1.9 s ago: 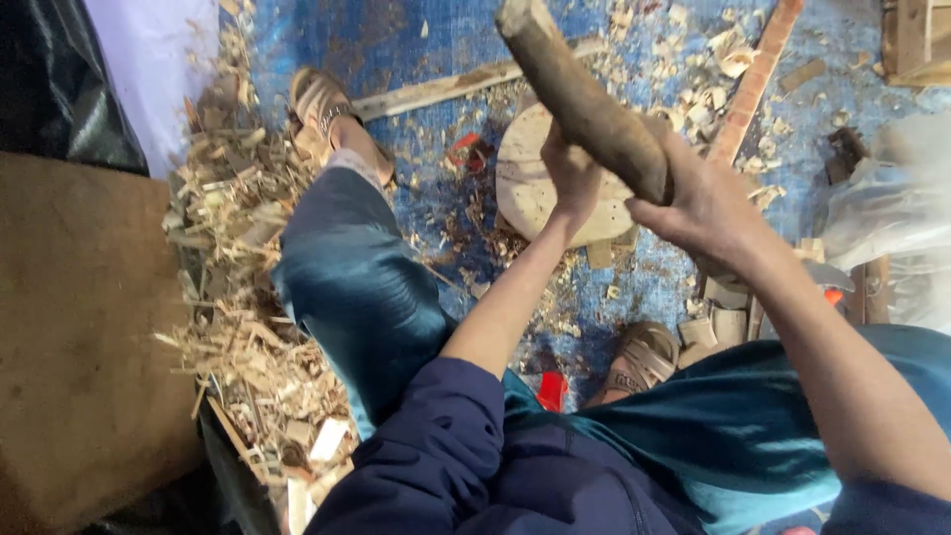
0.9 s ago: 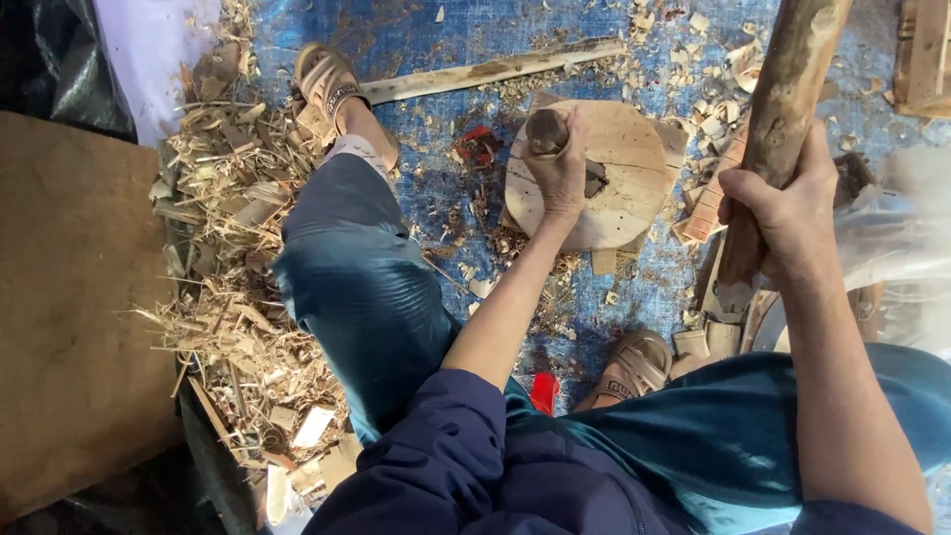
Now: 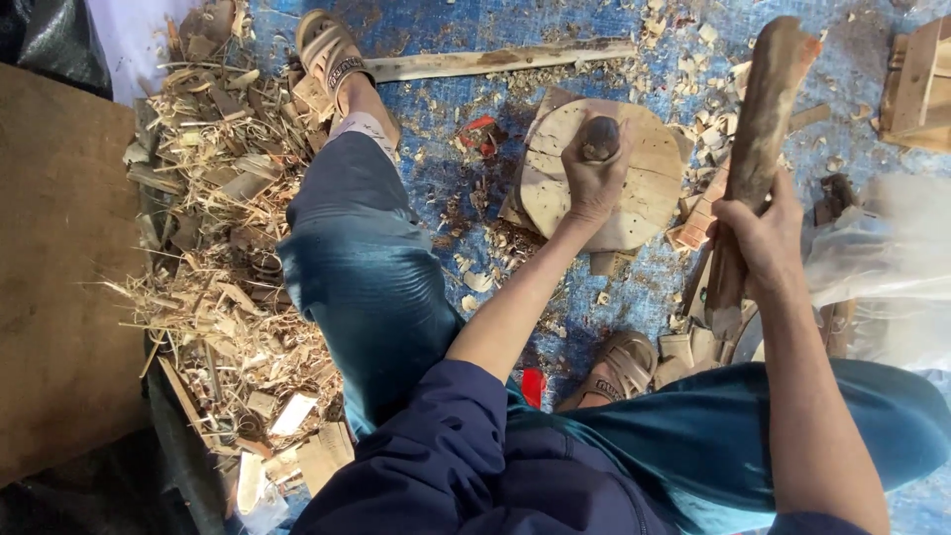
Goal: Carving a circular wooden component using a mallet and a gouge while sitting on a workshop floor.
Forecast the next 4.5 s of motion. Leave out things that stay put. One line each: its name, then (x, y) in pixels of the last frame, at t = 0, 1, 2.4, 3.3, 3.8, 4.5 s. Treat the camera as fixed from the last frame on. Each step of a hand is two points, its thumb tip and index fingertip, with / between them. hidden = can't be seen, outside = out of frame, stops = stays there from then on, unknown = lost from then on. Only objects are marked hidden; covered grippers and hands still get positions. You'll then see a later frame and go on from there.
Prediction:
wooden club mallet: (752, 171) (815, 182) (813, 215) (703, 306) stops
wooden-handled gouge: (599, 144) (601, 135) (604, 125) (487, 231) (506, 216) (506, 216)
round wooden disc with a center hole: (602, 175) (602, 175) (602, 175) (640, 183) (682, 188) (660, 188)
left hand: (633, 129)/(621, 138) (627, 120)/(618, 122) (617, 97)/(605, 108) (487, 190)/(469, 192) (632, 169)/(630, 139) (640, 201)/(638, 138)
right hand: (721, 208)/(742, 170) (712, 224)/(728, 190) (719, 226)/(776, 174) (705, 193)/(716, 189) (734, 185)/(733, 166) (716, 188)/(711, 173)

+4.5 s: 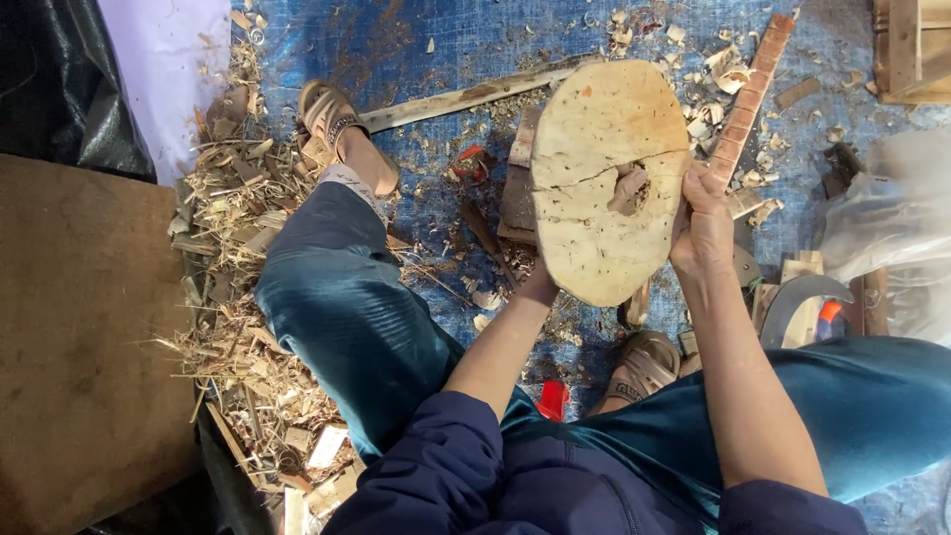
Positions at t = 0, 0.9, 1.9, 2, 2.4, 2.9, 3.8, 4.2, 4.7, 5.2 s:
wooden-handled gouge: (486, 238) (486, 238) (486, 238) (486, 238) (486, 238) (486, 238) (486, 238) (486, 238) (449, 260) (752, 200)
round wooden disc with a center hole: (612, 181) (633, 211) (711, 177) (686, 164) (628, 135) (659, 151) (621, 131) (437, 112) (361, 114) (550, 151)
left hand: (611, 197)/(603, 137) (628, 199)/(604, 122) (633, 184)/(627, 160) (614, 174)/(607, 153) (563, 164)/(562, 154) (604, 174)/(597, 164) (584, 154)/(570, 147) (412, 144)/(400, 149) (345, 148)/(328, 164) (496, 166)/(492, 160)
right hand: (695, 171)/(689, 157) (646, 180)/(626, 192) (632, 208)/(590, 227) (613, 218)/(600, 223) (704, 174)/(713, 168) (632, 185)/(630, 176) (616, 197)/(609, 202) (491, 282)/(509, 261) (494, 289)/(501, 269) (740, 205)/(748, 193)

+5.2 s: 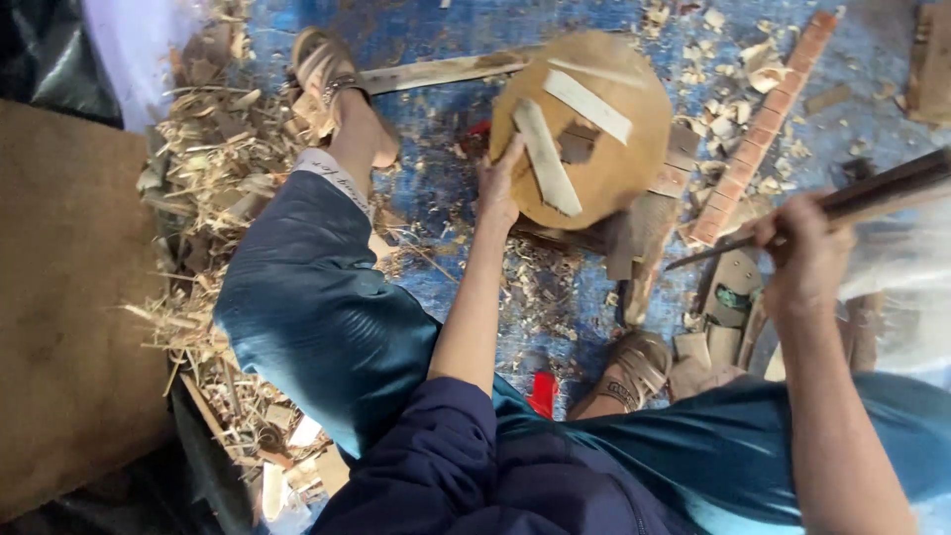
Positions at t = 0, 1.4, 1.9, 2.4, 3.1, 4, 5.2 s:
wooden club mallet: (649, 265) (649, 265) (649, 265) (664, 273) (740, 201) (768, 185) (840, 136)
wooden-handled gouge: (825, 211) (726, 144) (670, 127) (639, 121) (648, 135) (655, 129) (681, 148)
round wooden disc with a center hole: (580, 131) (644, 173) stops
left hand: (519, 140)/(514, 134) (675, 159)/(659, 66) (674, 139)/(662, 121) (660, 132)/(649, 119) (665, 146)/(653, 133) (679, 132)/(668, 117) (678, 145)/(674, 117)
right hand: (779, 210)/(787, 197) (646, 166)/(657, 143) (746, 188)/(751, 179) (646, 272)/(670, 274) (685, 222)/(692, 224) (696, 226)/(726, 225) (774, 171)/(837, 131)

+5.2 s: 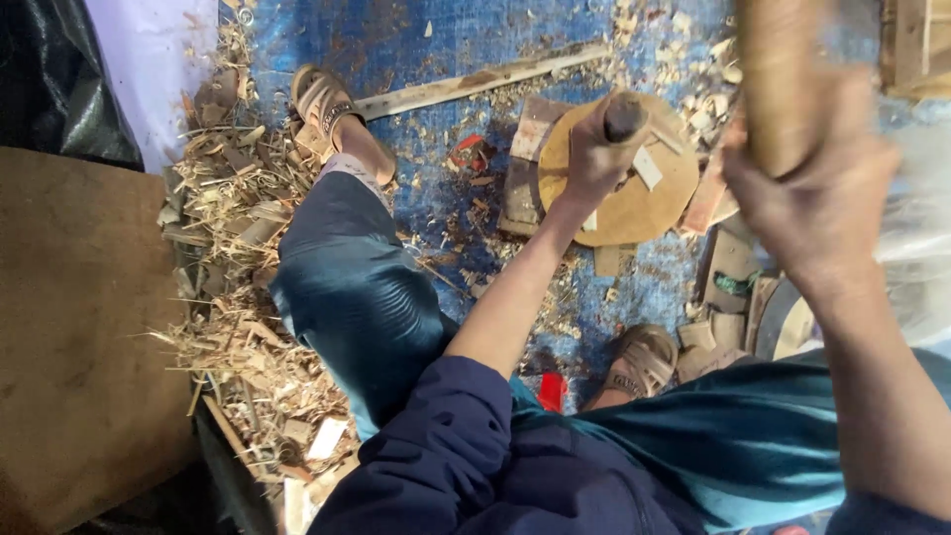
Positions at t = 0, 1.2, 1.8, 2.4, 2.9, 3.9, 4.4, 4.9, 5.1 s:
wooden club mallet: (779, 97) (758, 125) (701, 231) (681, 157) stops
wooden-handled gouge: (620, 125) (595, 127) (470, 140) (455, 156) (495, 190) (504, 180) (496, 196) (499, 191) (502, 191)
round wooden disc with a center hole: (618, 169) (618, 169) (618, 169) (599, 131) (588, 187) (594, 185) (592, 185) (637, 177) (641, 182)
left hand: (648, 129)/(640, 102) (624, 113)/(612, 123) (459, 99)/(459, 115) (469, 102)/(466, 117) (523, 183)/(503, 187) (530, 176)/(511, 182) (530, 173)/(516, 158) stops
right hand: (732, 141)/(783, 94) (698, 177)/(726, 148) (699, 189)/(698, 198) (630, 173)/(620, 169) (580, 229)/(584, 205) (612, 213)/(597, 169) (679, 188)/(671, 173) (708, 196)/(701, 177) (726, 190)/(705, 170)

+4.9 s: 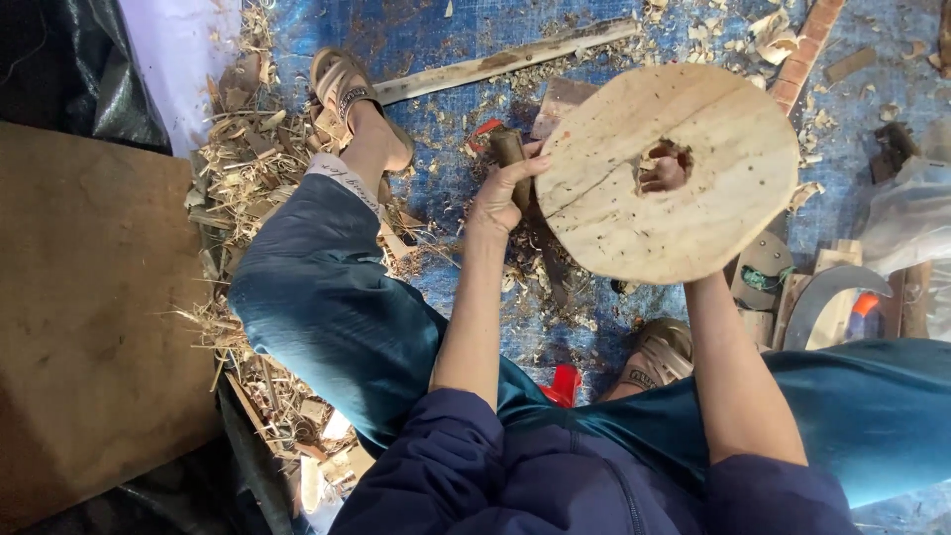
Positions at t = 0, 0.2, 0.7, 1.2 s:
round wooden disc with a center hole: (666, 172) (669, 179) (635, 190) (615, 185)
left hand: (548, 162)/(543, 145) (551, 164)/(546, 147) (545, 164)/(543, 142) (530, 182)/(522, 178)
right hand: (741, 195)/(735, 175) (761, 190)/(740, 167) (757, 159)/(719, 142) (676, 176)/(700, 163)

